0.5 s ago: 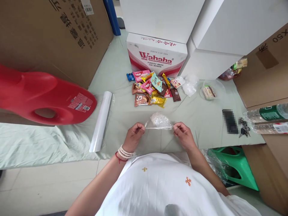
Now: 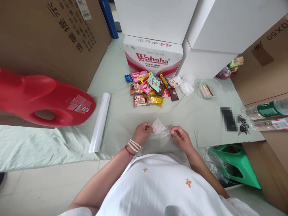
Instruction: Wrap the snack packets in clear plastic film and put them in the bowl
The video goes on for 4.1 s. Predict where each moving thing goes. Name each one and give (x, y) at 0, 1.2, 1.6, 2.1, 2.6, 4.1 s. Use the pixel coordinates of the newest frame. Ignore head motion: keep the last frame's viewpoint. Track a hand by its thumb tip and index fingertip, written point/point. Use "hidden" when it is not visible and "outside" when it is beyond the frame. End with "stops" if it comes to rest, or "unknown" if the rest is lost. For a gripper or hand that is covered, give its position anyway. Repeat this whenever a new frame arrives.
clear plastic film sheet: (160, 129) (164, 124) (163, 124) (155, 125) (155, 126) (168, 122)
left hand: (154, 125)/(150, 128) (163, 127)/(164, 131) (162, 129)/(163, 131) (144, 122)/(141, 125) (141, 122)/(137, 126) (163, 136)/(162, 137)
right hand: (172, 131)/(172, 133) (168, 129)/(167, 132) (165, 129)/(164, 131) (170, 134)/(170, 134) (175, 120)/(175, 120) (167, 127)/(165, 128)

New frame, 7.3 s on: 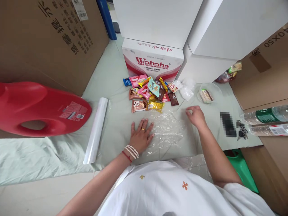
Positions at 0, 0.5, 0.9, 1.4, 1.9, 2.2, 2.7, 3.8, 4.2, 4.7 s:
clear plastic film sheet: (166, 129) (166, 129) (166, 129) (166, 129) (166, 129) (166, 129) (164, 127) (160, 127) (160, 128) (167, 126)
dark brown snack packet: (173, 99) (176, 100) (161, 89) (165, 118) (166, 122) (165, 129) (165, 127) (162, 128) (162, 129) (167, 126)
dark brown snack packet: (161, 93) (161, 93) (159, 89) (164, 119) (165, 124) (166, 130) hidden hidden hidden hidden
left hand: (152, 134)/(154, 124) (153, 136)/(154, 126) (153, 136)/(154, 126) (154, 135)/(151, 122) (154, 134)/(150, 121) (150, 137)/(149, 124) (146, 130)/(144, 133) (147, 128)/(153, 126) (152, 127)/(148, 127) (164, 129)/(167, 126)
right hand: (184, 111)/(184, 110) (171, 102)/(175, 105) (154, 94)/(159, 93) (169, 126)/(164, 115) (173, 127)/(167, 120) (171, 135)/(166, 124) (182, 130)/(179, 131) (172, 130)/(162, 129) (171, 130)/(162, 130) (174, 129)/(167, 127)

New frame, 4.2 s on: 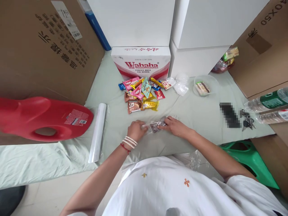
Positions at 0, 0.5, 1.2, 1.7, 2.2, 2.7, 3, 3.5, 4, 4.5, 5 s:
clear plastic film sheet: (156, 126) (162, 122) (162, 123) (161, 123) (207, 91) (203, 89) (201, 88) stops
dark brown snack packet: (158, 126) (162, 123) (162, 123) (161, 123) (207, 91) (203, 89) (201, 88) stops
clear plastic film sheet: hidden hidden hidden hidden hidden hidden (181, 87) (155, 125) (154, 127) (158, 128) (163, 128)
left hand: (148, 125)/(144, 125) (159, 126)/(163, 123) (158, 130)/(163, 125) (153, 123)/(151, 116) (158, 128)/(159, 126) (140, 141)/(142, 140) (135, 141)/(138, 141) (151, 129)/(149, 126) (146, 125)/(146, 125) (144, 129)/(141, 131) (147, 137)/(149, 138)
right hand: (167, 127)/(159, 128) (169, 125)/(163, 124) (158, 123)/(156, 121) (163, 122)/(160, 120) (205, 92)/(205, 86) (198, 79)/(200, 83) (182, 91)/(183, 91) (157, 121)/(158, 125) (173, 131)/(172, 129) (170, 121)/(171, 121) (167, 124)/(166, 130)

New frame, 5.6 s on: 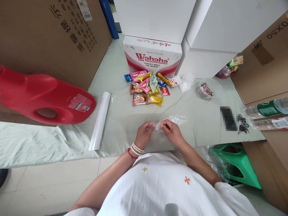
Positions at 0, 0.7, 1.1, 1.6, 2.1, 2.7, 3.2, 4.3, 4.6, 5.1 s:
clear plastic film sheet: (170, 122) (174, 125) (176, 127) (181, 136) (178, 127) (176, 125) (155, 117) (162, 122) (166, 121) (167, 123)
yellow snack packet: (155, 100) (155, 100) (155, 100) (155, 100) (155, 100) (155, 100) (155, 100) (155, 100) (155, 100) (169, 95)
left hand: (157, 125)/(154, 128) (163, 128)/(160, 135) (165, 136)/(162, 139) (169, 136)/(164, 139) (172, 127)/(168, 130) (169, 126)/(166, 130) (137, 114)/(136, 116) (148, 125)/(148, 123) (151, 122)/(155, 118) (156, 129)/(154, 116)
right hand: (161, 126)/(161, 128) (172, 136)/(171, 139) (175, 138)/(173, 141) (174, 134)/(174, 135) (171, 136)/(169, 139) (176, 122)/(174, 126) (167, 114)/(167, 118) (178, 113)/(179, 117) (183, 107)/(187, 103) (170, 103)/(169, 97)

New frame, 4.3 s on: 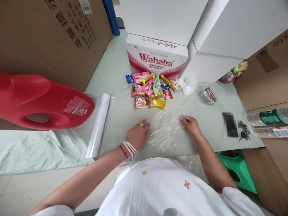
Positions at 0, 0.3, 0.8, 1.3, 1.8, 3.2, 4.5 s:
clear plastic film sheet: (166, 128) (170, 128) (171, 130) (171, 130) (170, 133) (165, 120) (163, 119)
yellow snack packet: (158, 104) (158, 104) (174, 100) (178, 121) (168, 122) (168, 122) (163, 118)
left hand: (150, 130)/(150, 127) (154, 127)/(158, 123) (158, 134)/(156, 121) (155, 132)/(150, 118) (153, 150)/(157, 141) (156, 111)/(156, 112) (163, 130)/(168, 123)
right hand: (181, 118)/(182, 122) (186, 112)/(190, 108) (174, 108)/(173, 102) (184, 125)/(180, 119) (184, 147)/(180, 138) (169, 110)/(167, 112) (172, 119)/(170, 119)

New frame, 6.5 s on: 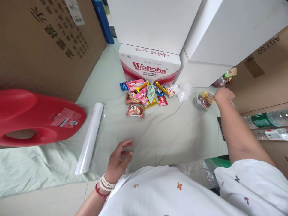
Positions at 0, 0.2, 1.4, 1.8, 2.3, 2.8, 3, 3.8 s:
clear plastic film sheet: hidden (188, 89) (162, 136) (163, 139) (151, 135) (145, 141) (138, 148) (140, 139)
left hand: (132, 151)/(132, 142) (129, 150)/(130, 142) (157, 131)/(156, 132) (160, 135)/(156, 138) (142, 130)/(144, 132) (135, 129)/(140, 129) (127, 128)/(132, 128) (125, 122)/(131, 127)
right hand: (215, 93)/(218, 93) (197, 86)/(197, 86) (174, 137)/(174, 139) (171, 137)/(168, 135) (163, 139)/(158, 139) (149, 154)/(153, 131) (160, 140)/(156, 135) (149, 155)/(148, 152)

